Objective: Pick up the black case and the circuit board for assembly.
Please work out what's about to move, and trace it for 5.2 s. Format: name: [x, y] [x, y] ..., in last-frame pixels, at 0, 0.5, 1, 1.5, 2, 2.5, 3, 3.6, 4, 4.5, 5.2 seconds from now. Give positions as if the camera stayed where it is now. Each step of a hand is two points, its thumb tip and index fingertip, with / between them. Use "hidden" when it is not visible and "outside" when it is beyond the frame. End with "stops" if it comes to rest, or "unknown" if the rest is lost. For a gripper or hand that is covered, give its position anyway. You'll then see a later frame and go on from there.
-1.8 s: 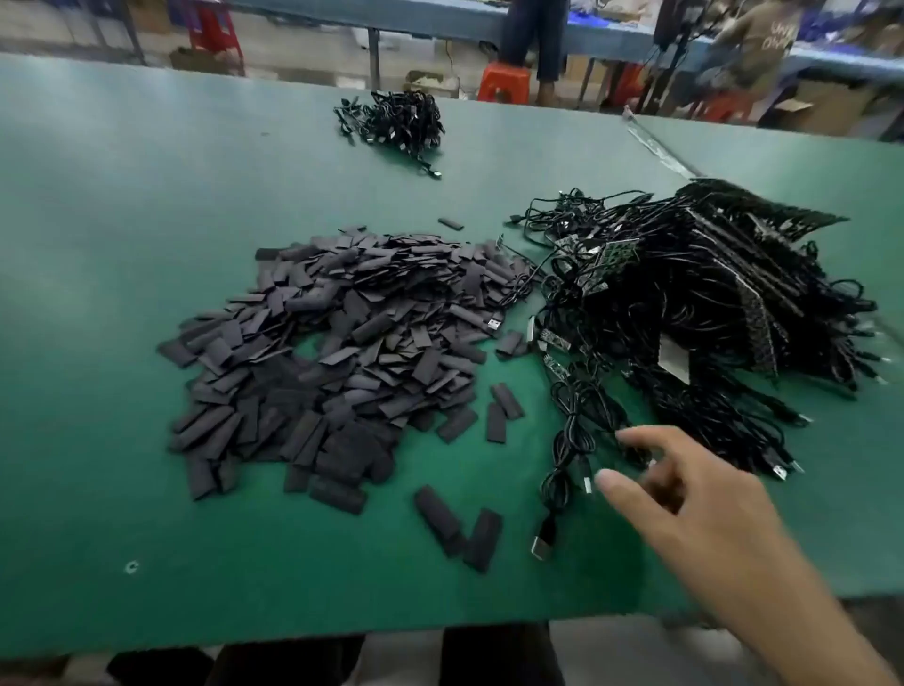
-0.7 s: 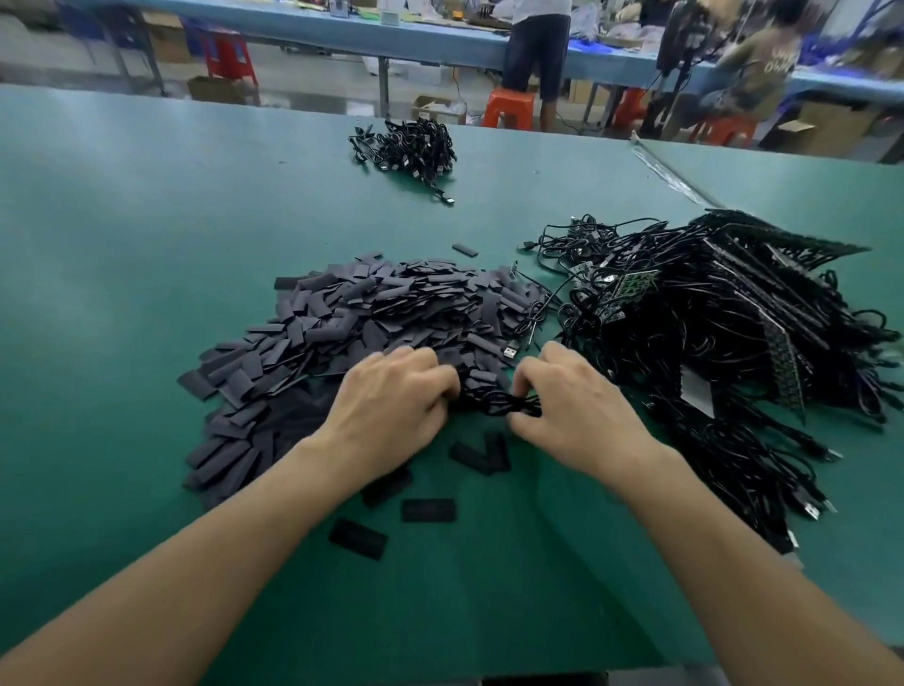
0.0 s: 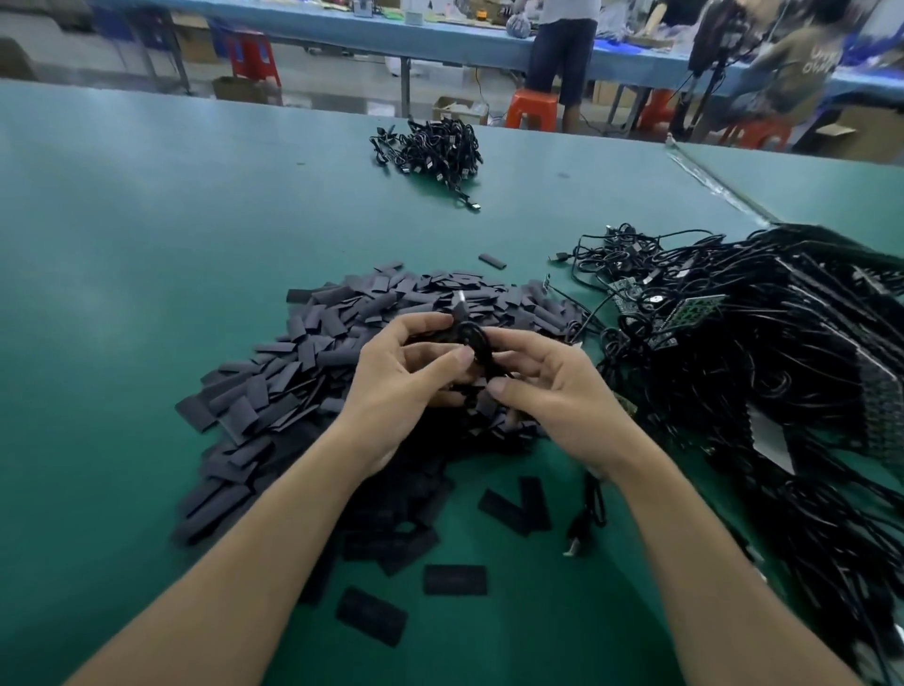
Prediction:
black USB cable with green circuit board: [477, 347] [472, 360] [464, 343] [467, 353] [454, 356] [461, 360] [458, 362] [456, 362] [459, 380] [455, 383] [455, 389]
flat black sleeve case: hidden hidden hidden hidden hidden [516, 368] [487, 376] [490, 376] [500, 379] [496, 383] [492, 387]
left hand: [467, 351]/[451, 322] [438, 335]/[440, 346] [395, 314]/[395, 324] [391, 288]/[375, 321] [449, 367]/[447, 379] [455, 366]/[459, 379] [465, 373]/[462, 378] [447, 350]/[463, 371] [448, 375]/[467, 372] [446, 370]/[466, 377] [454, 382]/[451, 383]
right hand: [488, 385]/[471, 336] [503, 410]/[498, 372] [519, 409]/[538, 410] [514, 374]/[508, 369] [528, 349]/[521, 318] [518, 377]/[517, 367] [478, 379]/[462, 365] [471, 387]/[474, 357] [486, 393]/[486, 367] [476, 401]/[479, 373] [471, 399]/[476, 363]

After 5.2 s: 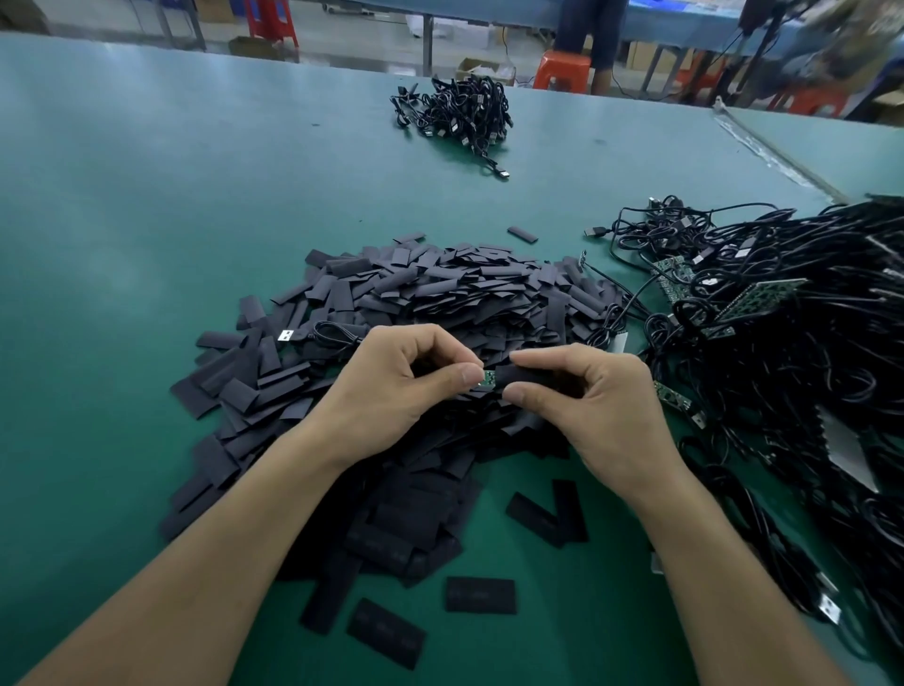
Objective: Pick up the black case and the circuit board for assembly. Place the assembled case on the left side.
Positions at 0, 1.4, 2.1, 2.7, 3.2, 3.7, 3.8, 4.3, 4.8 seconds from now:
black USB cable with green circuit board: [484, 379] [476, 383] [468, 385] [469, 387] [468, 388] [468, 390] [465, 392] [455, 369] [465, 361]
flat black sleeve case: [527, 378] [522, 387] [506, 390] [503, 393] [501, 393] [499, 395] [496, 397] [485, 361] [495, 361]
left hand: [483, 371]/[480, 372] [474, 386]/[456, 380] [460, 380]/[467, 359] [456, 383]/[469, 368] [456, 385]/[465, 368] [462, 387]/[464, 374] [463, 389]/[466, 374] [454, 367]/[448, 353] [469, 360]/[460, 349]
right hand: [502, 391]/[508, 350] [495, 395]/[501, 358] [480, 396]/[485, 361] [479, 398]/[484, 368] [477, 401]/[480, 366] [478, 393]/[478, 369] [474, 397]/[475, 371] [502, 357]/[514, 328] [499, 360]/[527, 352]

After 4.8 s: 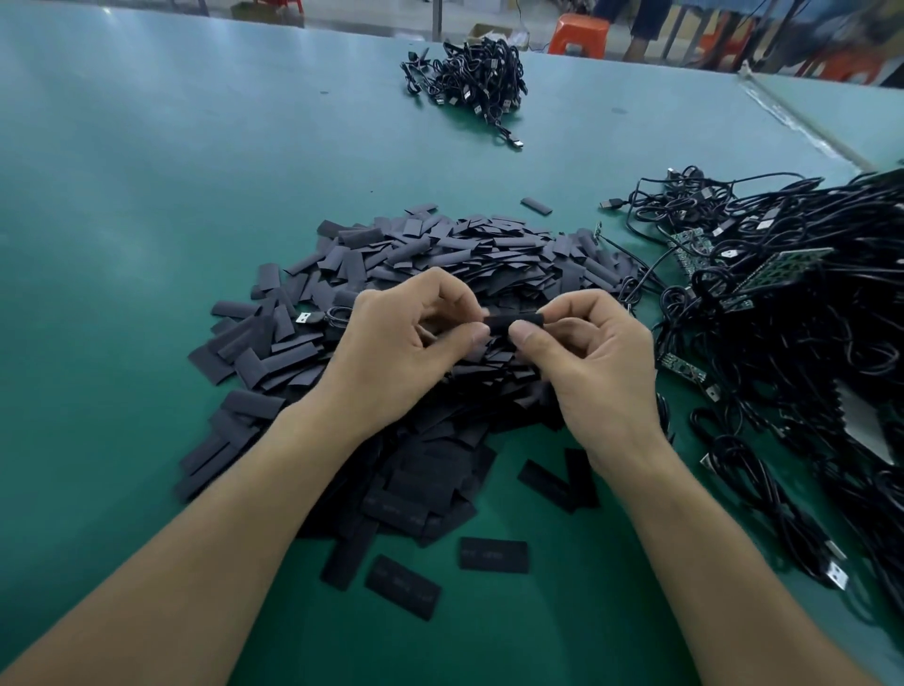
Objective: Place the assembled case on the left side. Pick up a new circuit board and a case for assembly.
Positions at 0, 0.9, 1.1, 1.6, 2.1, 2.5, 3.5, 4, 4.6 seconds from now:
black USB cable with green circuit board: [483, 322] [293, 234] [295, 263] [306, 228] stops
flat black sleeve case: [513, 322] [288, 150] [292, 159] [300, 181] stops
black USB cable with green circuit board: hidden hidden [598, 343] [623, 317] [593, 342] [562, 353] [501, 321] [507, 357] [506, 329]
left hand: [483, 328]/[474, 317] [300, 155]/[291, 201] [318, 194]/[288, 190] [444, 225]/[439, 227] [571, 360]/[573, 315] [586, 369]/[589, 369] [489, 307]/[476, 326] [493, 353]/[481, 349] [489, 337]/[485, 333]
right hand: [513, 328]/[542, 320] [551, 330]/[552, 343] [607, 328]/[596, 325] [630, 313]/[624, 290] [542, 322]/[540, 296] [563, 274]/[580, 254] [535, 401]/[547, 355] [554, 352]/[562, 363] [544, 356]/[559, 328]

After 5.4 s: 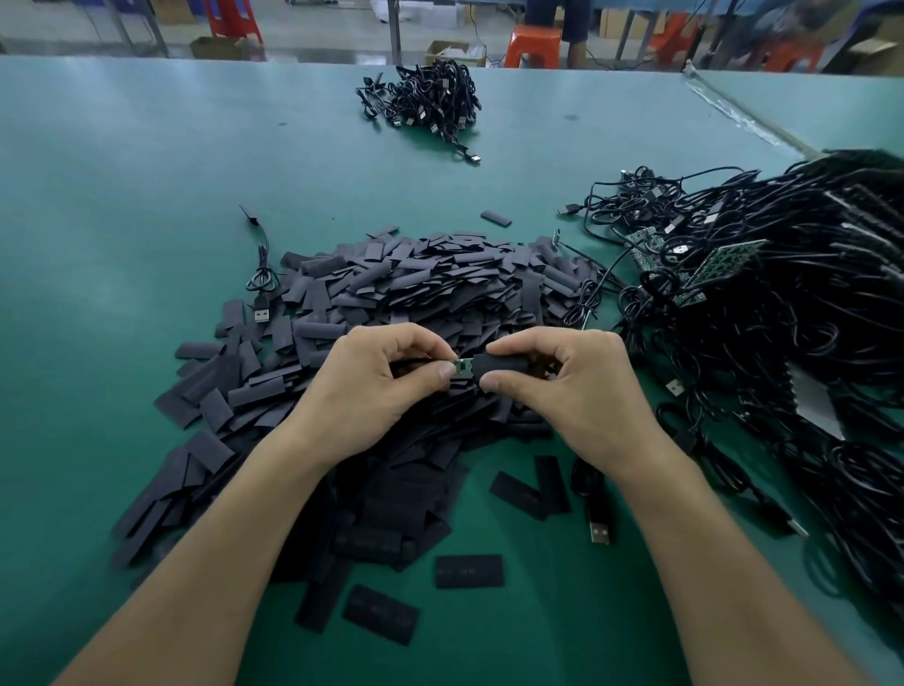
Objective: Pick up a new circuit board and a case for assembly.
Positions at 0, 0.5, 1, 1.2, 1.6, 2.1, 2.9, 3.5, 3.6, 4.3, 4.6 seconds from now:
black USB cable with green circuit board: [463, 368] [465, 364] [460, 357] [458, 359] [455, 364] [447, 370] [438, 366] [438, 374] [437, 371] [431, 361] [437, 331]
flat black sleeve case: [501, 365] [513, 356] [506, 358] [500, 360] [494, 366] [481, 370] [471, 368] [472, 376] [469, 372] [455, 355] [489, 313]
left hand: [450, 370]/[455, 366] [446, 364]/[454, 361] [438, 352]/[450, 353] [438, 354]/[448, 353] [437, 356]/[449, 353] [439, 367]/[449, 359] [439, 369]/[441, 357] [441, 376]/[443, 362] [440, 373]/[439, 359] [439, 365]/[433, 348] [437, 339]/[420, 357]
right hand: [478, 382]/[485, 349] [491, 366]/[497, 345] [487, 367]/[496, 343] [482, 375]/[489, 344] [478, 378]/[482, 346] [466, 377]/[467, 349] [458, 381]/[461, 347] [454, 385]/[453, 356] [450, 381]/[454, 339] [469, 351]/[482, 339] [519, 301]/[534, 298]

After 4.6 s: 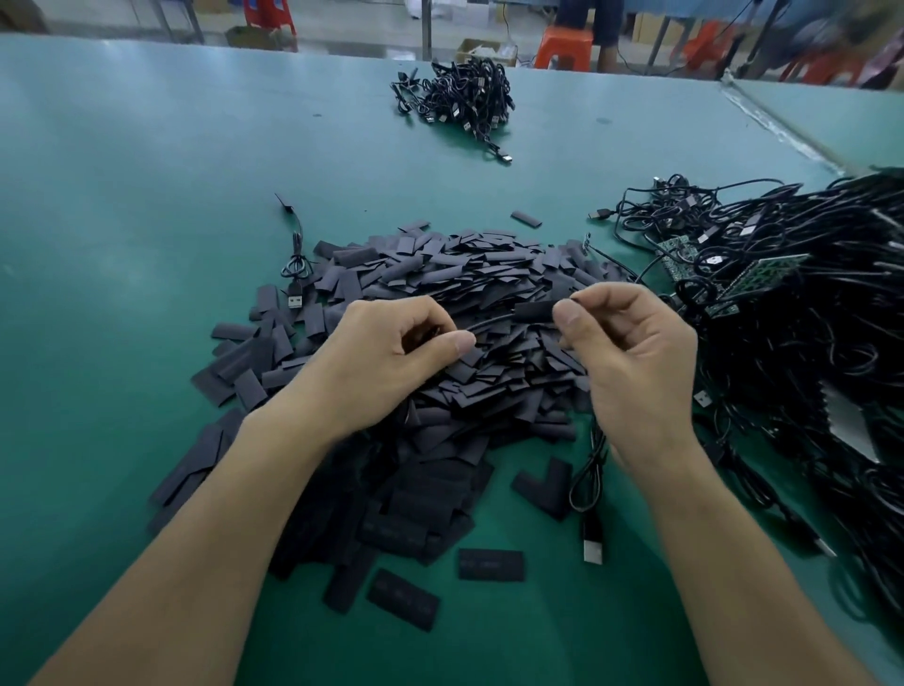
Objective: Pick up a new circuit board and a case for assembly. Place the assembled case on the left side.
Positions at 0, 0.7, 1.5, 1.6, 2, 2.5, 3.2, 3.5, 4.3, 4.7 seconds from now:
black USB cable with green circuit board: [483, 325] [350, 261] [332, 246] stops
flat black sleeve case: [537, 311] [328, 203] [333, 212] stops
black USB cable with green circuit board: [588, 478] [591, 456] [588, 367] [592, 353] [572, 328] [553, 308] [499, 326] [499, 324] [513, 322] [509, 323]
flat black sleeve case: hidden hidden hidden hidden hidden hidden hidden [560, 357] [525, 344] [510, 362]
left hand: [471, 335]/[452, 352] [332, 203]/[308, 207] [601, 368]/[571, 356] [603, 380]/[570, 358] [548, 343]/[545, 330] [443, 359]/[454, 324] [486, 339]/[492, 332] [486, 333]/[492, 325] [504, 338]/[496, 329] [495, 337]/[491, 330]
right hand: [556, 303]/[572, 300] [587, 360]/[593, 353] [613, 319]/[575, 305] [625, 307]/[591, 290] [603, 296]/[616, 279] [557, 308]/[551, 304] [552, 339]/[564, 338] [546, 347]/[551, 356] [510, 345]/[516, 318] [484, 378]/[494, 344]

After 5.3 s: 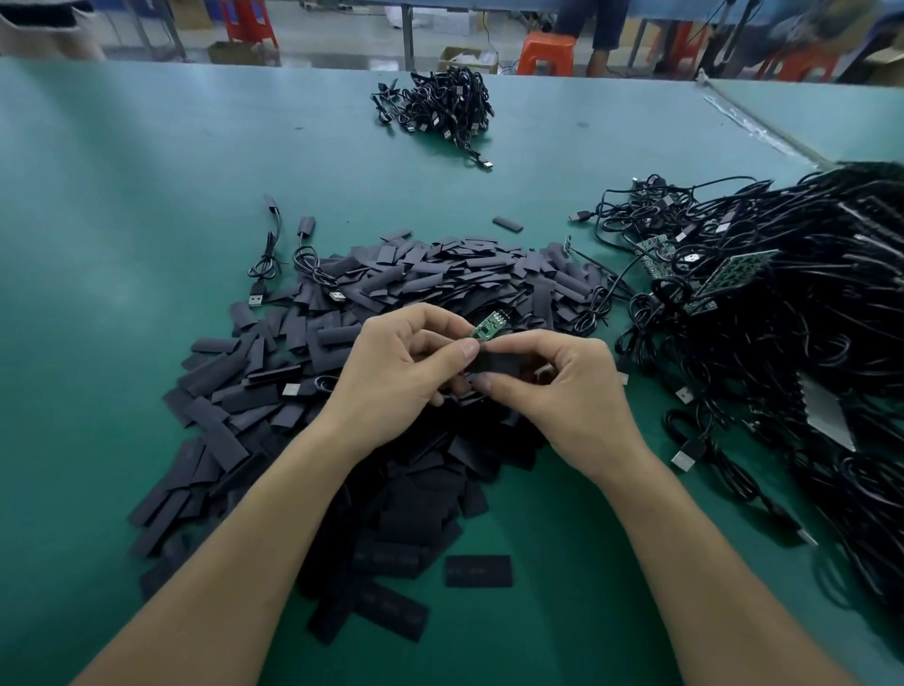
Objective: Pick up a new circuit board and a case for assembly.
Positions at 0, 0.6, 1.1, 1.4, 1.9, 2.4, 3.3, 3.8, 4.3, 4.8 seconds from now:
black USB cable with green circuit board: [489, 327] [454, 319] [456, 309] [456, 315] [461, 318] [456, 311] [478, 331] [473, 336] [475, 348] [469, 352]
flat black sleeve case: [494, 364] [461, 370] [461, 370] [461, 370] [461, 370] [461, 370] hidden hidden hidden hidden
flat black sleeve case: hidden hidden hidden hidden [539, 298] [508, 324] [498, 358] [518, 343] [521, 346] [513, 354]
left hand: [472, 344]/[472, 338] [441, 326]/[440, 324] [443, 325]/[443, 325] [444, 330]/[443, 330] [448, 333]/[447, 332] [443, 321]/[444, 316] [456, 333]/[467, 336] [446, 331]/[463, 332] [450, 335]/[468, 343] [445, 335]/[462, 354]
right hand: [472, 381]/[480, 349] [507, 352]/[529, 324] [530, 331]/[526, 327] [537, 306]/[530, 309] [531, 294]/[529, 287] [511, 331]/[509, 299] [466, 369]/[471, 343] [495, 355]/[504, 318] [498, 357]/[502, 328] [488, 363]/[492, 334]

